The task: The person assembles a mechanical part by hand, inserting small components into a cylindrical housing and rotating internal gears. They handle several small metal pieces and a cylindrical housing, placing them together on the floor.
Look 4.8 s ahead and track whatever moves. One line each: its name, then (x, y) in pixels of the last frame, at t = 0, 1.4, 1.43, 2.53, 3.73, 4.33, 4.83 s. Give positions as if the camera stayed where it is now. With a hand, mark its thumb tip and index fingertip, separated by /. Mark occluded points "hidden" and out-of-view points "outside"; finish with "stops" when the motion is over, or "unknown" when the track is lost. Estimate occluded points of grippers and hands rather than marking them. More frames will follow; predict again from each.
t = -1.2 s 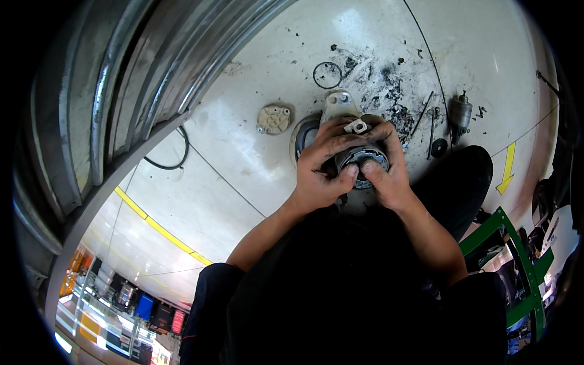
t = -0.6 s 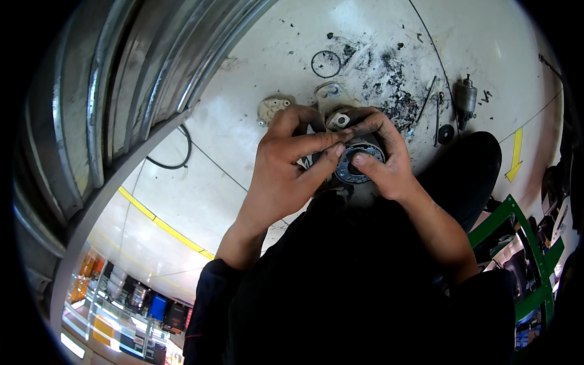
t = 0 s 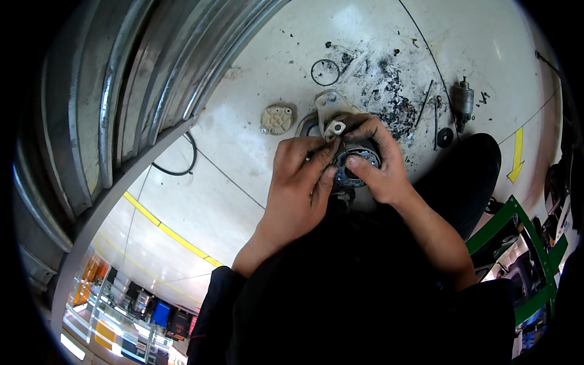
cylindrical starter motor housing with perforated end plate: (349, 149) (328, 120) (326, 123) (348, 135) (383, 120) (381, 119) (377, 126)
left hand: (327, 168)/(332, 146) (333, 123)/(337, 91) (327, 128)/(335, 96) (363, 158)/(353, 134) (381, 119)/(384, 122) (391, 172)/(397, 102) (387, 168)/(396, 116)
right hand: (345, 161)/(349, 140) (378, 127)/(363, 101) (369, 127)/(359, 104) (377, 171)/(377, 157) (394, 158)/(392, 141) (404, 141)/(392, 103) (393, 154)/(384, 104)

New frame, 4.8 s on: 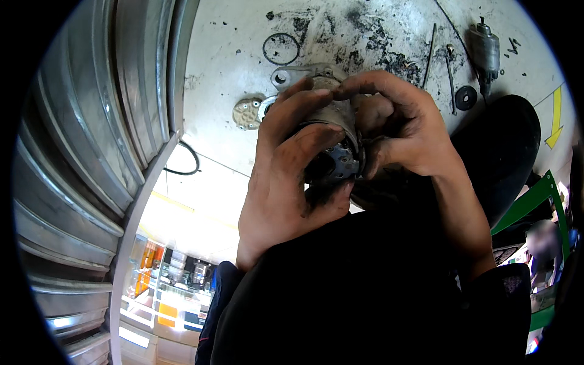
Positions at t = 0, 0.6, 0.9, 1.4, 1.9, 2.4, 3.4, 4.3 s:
cylindrical starter motor housing with perforated end plate: (326, 135) (318, 142) (313, 136) (289, 138) (292, 121) (307, 135) (323, 158) (343, 135)
left hand: (352, 183)/(339, 127) (342, 182)/(323, 147) (338, 181)/(269, 89) (265, 151)/(257, 112) (259, 101)/(270, 83) (293, 112)/(296, 93) (348, 195)/(338, 151) (359, 190)/(362, 152)
right hand: (360, 164)/(337, 94) (347, 168)/(320, 105) (346, 158)/(331, 89) (296, 169)/(300, 84) (298, 154)/(317, 56) (342, 109)/(334, 78) (338, 188)/(321, 113) (336, 173)/(347, 100)

